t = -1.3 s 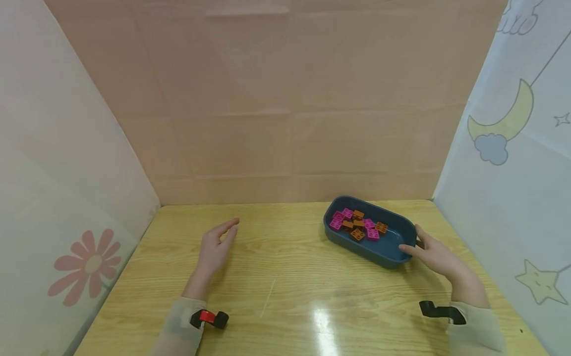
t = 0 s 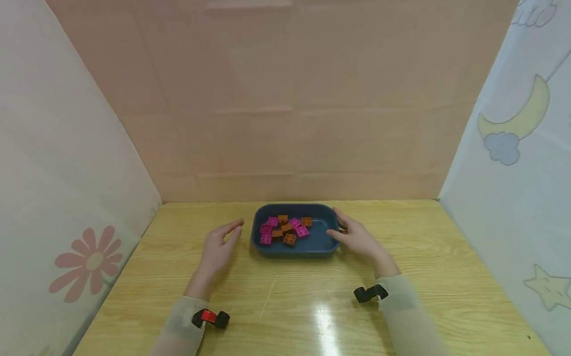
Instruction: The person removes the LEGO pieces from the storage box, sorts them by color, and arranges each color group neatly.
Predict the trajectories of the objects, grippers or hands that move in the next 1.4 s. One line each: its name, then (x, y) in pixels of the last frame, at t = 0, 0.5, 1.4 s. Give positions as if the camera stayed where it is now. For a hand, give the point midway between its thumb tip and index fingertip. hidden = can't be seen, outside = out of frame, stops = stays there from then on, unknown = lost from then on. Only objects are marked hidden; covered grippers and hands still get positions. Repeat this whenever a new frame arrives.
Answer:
left hand: (244, 226) (251, 225) (295, 243)

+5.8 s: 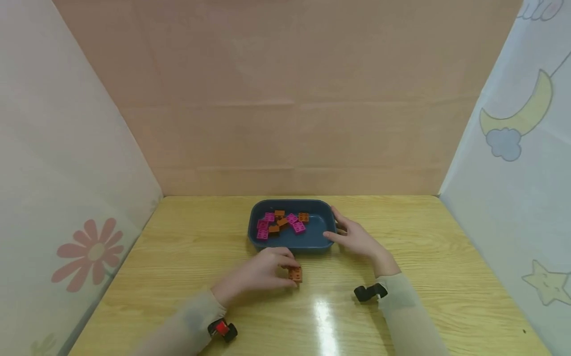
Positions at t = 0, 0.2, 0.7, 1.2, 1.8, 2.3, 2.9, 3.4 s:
orange LEGO brick: (295, 274) (309, 275) (322, 277) stops
left hand: (302, 281) (317, 283) (331, 284) (331, 285) (331, 285) (331, 285) (302, 242) (281, 223)

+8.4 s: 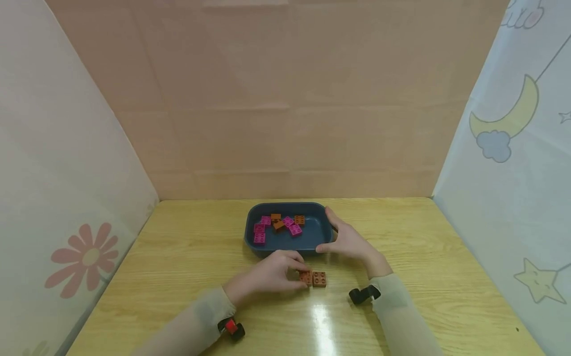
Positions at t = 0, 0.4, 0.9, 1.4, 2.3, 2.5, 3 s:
left hand: (313, 284) (312, 285) (312, 285) (311, 284) (300, 244) (292, 230) (285, 224)

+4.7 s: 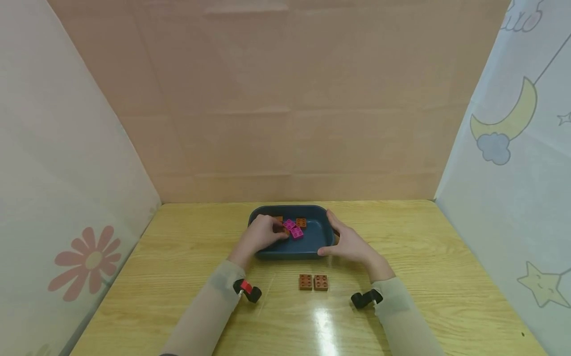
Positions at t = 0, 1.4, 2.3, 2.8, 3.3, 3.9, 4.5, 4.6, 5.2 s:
orange LEGO brick: (285, 233) (286, 234) (289, 237) (291, 274) (291, 277) stops
left hand: (290, 235) (290, 237) (296, 242) (296, 279) (296, 284) stops

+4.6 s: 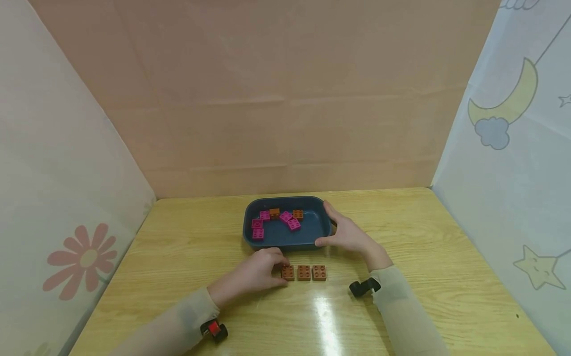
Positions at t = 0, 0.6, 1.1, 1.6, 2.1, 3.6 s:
left hand: (293, 280) (290, 279) (291, 280) (292, 278) (290, 259) (280, 215)

